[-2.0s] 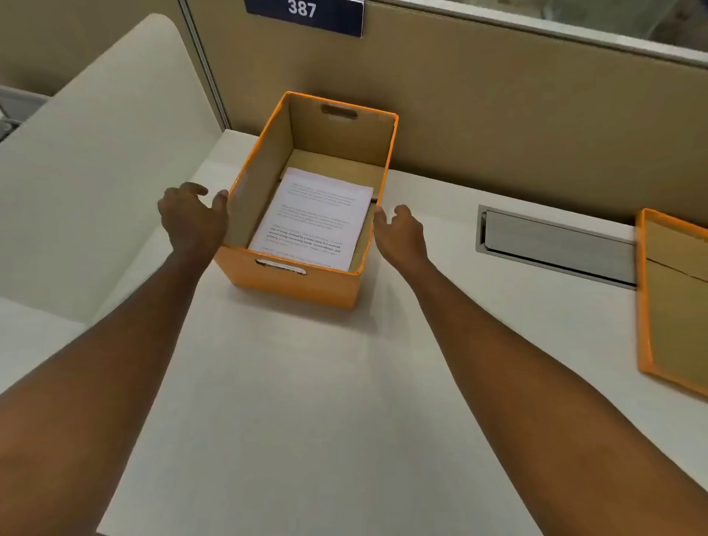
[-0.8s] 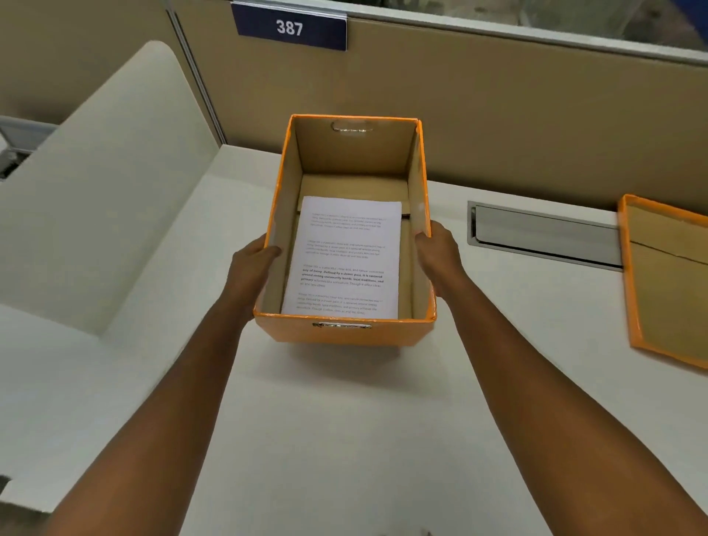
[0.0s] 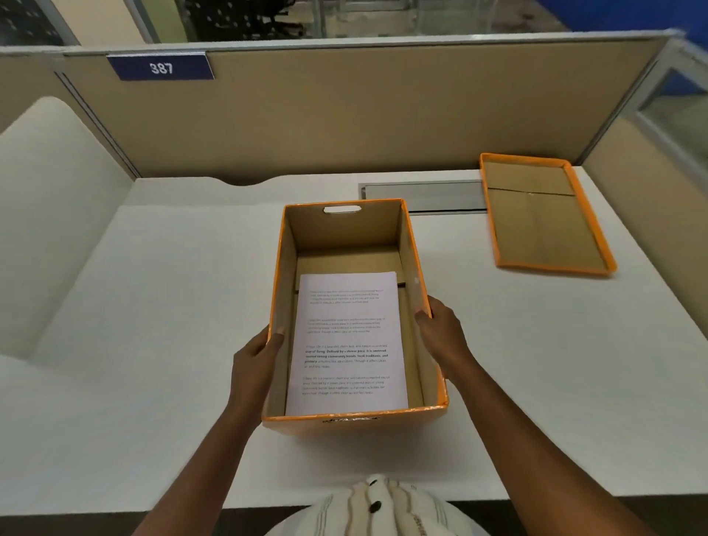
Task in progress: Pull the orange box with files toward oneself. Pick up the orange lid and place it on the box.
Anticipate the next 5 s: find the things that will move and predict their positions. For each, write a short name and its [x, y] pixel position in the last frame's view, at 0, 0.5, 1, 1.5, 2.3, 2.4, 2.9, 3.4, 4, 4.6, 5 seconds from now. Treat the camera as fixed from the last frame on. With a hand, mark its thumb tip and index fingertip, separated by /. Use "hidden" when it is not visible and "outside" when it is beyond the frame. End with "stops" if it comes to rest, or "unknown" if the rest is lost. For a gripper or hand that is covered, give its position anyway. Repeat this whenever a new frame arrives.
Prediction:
orange cardboard box with papers: [351, 315] [369, 321] [369, 313] stops
orange box lid: [544, 214] [544, 214] [544, 214] [544, 214] [544, 214] [530, 217] [529, 230] [534, 229] [471, 250] [408, 286] [376, 294]
left hand: [283, 327]/[292, 326] [310, 334]/[317, 332] [328, 325]/[294, 315] [503, 238]/[498, 253] [505, 237]/[481, 240] [506, 239]/[483, 238] [488, 262]/[486, 259] [594, 194]/[577, 226] [507, 243]/[482, 221] [384, 276]/[359, 268] [324, 298]/[314, 290]
right hand: [418, 308]/[418, 297] [435, 317]/[439, 303] [444, 302]/[453, 299] [527, 270]/[536, 278] [595, 241]/[611, 247] [594, 241]/[609, 246] [606, 252]/[608, 259] [612, 224]/[608, 229] [560, 244]/[569, 233] [484, 292]/[500, 294] [436, 299]/[467, 291]

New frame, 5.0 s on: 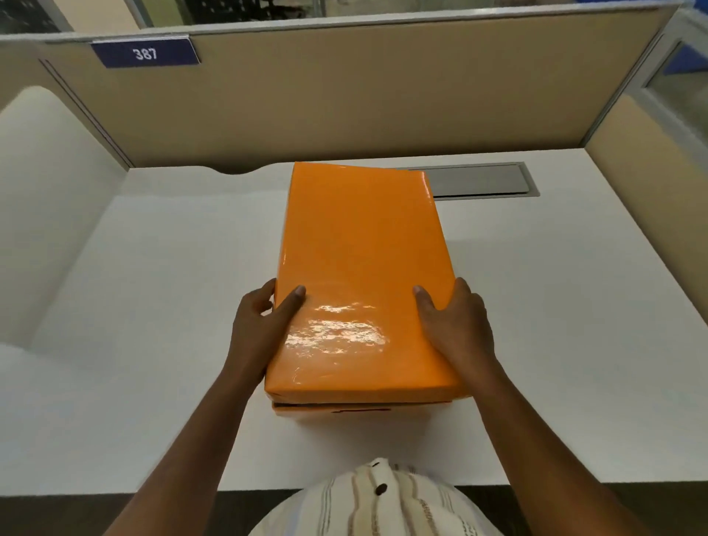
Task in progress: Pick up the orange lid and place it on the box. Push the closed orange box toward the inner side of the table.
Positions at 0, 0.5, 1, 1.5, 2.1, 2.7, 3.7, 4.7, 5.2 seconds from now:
orange box lid: [364, 282] [363, 295] [358, 285] [357, 286] [359, 287] [360, 291] [363, 298] [360, 285] [356, 284]
left hand: [302, 286]/[295, 277] [295, 313]/[288, 292] [293, 308]/[282, 288] [298, 316]/[282, 299] [287, 262]/[271, 253] [294, 257]/[287, 244] [313, 217]/[293, 199] [285, 330]/[276, 312] [278, 341]/[274, 320]
right hand: [418, 285]/[453, 278] [415, 312]/[457, 298] [411, 300]/[448, 288] [405, 305]/[445, 290] [396, 260]/[424, 236] [386, 262]/[408, 237] [376, 208]/[399, 189] [433, 302]/[437, 279] [446, 320]/[439, 291]

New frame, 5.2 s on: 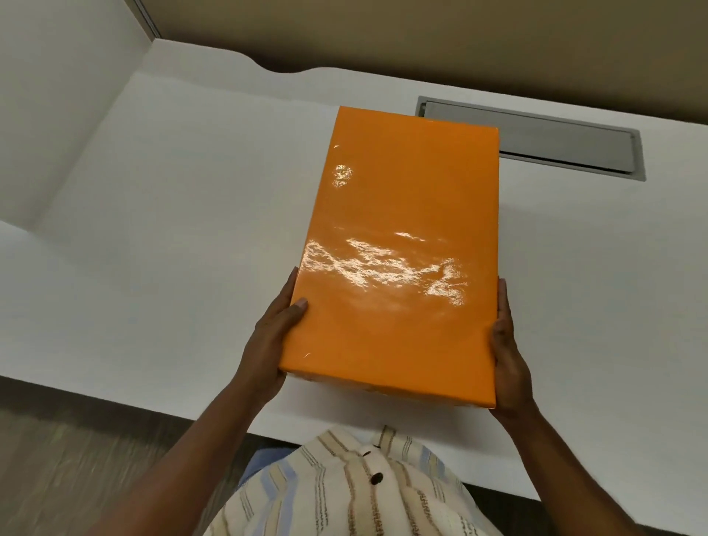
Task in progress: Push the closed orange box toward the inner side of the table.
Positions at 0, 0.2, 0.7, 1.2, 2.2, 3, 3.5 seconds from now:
orange cardboard box with papers: [403, 263] [377, 240] [272, 126] [175, 82] [153, 73] [133, 72] [129, 67]
orange box lid: [404, 252] [372, 223] [251, 96] [154, 45] [130, 37] [112, 35] [105, 28]
left hand: [300, 300]/[298, 270] [273, 262]/[271, 237] [157, 139]/[163, 118] [72, 86]/[88, 77] [43, 63]/[50, 75] [7, 48]/[24, 71] outside/[14, 66]
right hand: [503, 321]/[502, 283] [467, 289]/[469, 254] [333, 150]/[340, 122] [223, 88]/[239, 74] [197, 78]/[217, 68] [161, 72]/[189, 68] [155, 67]/[185, 63]

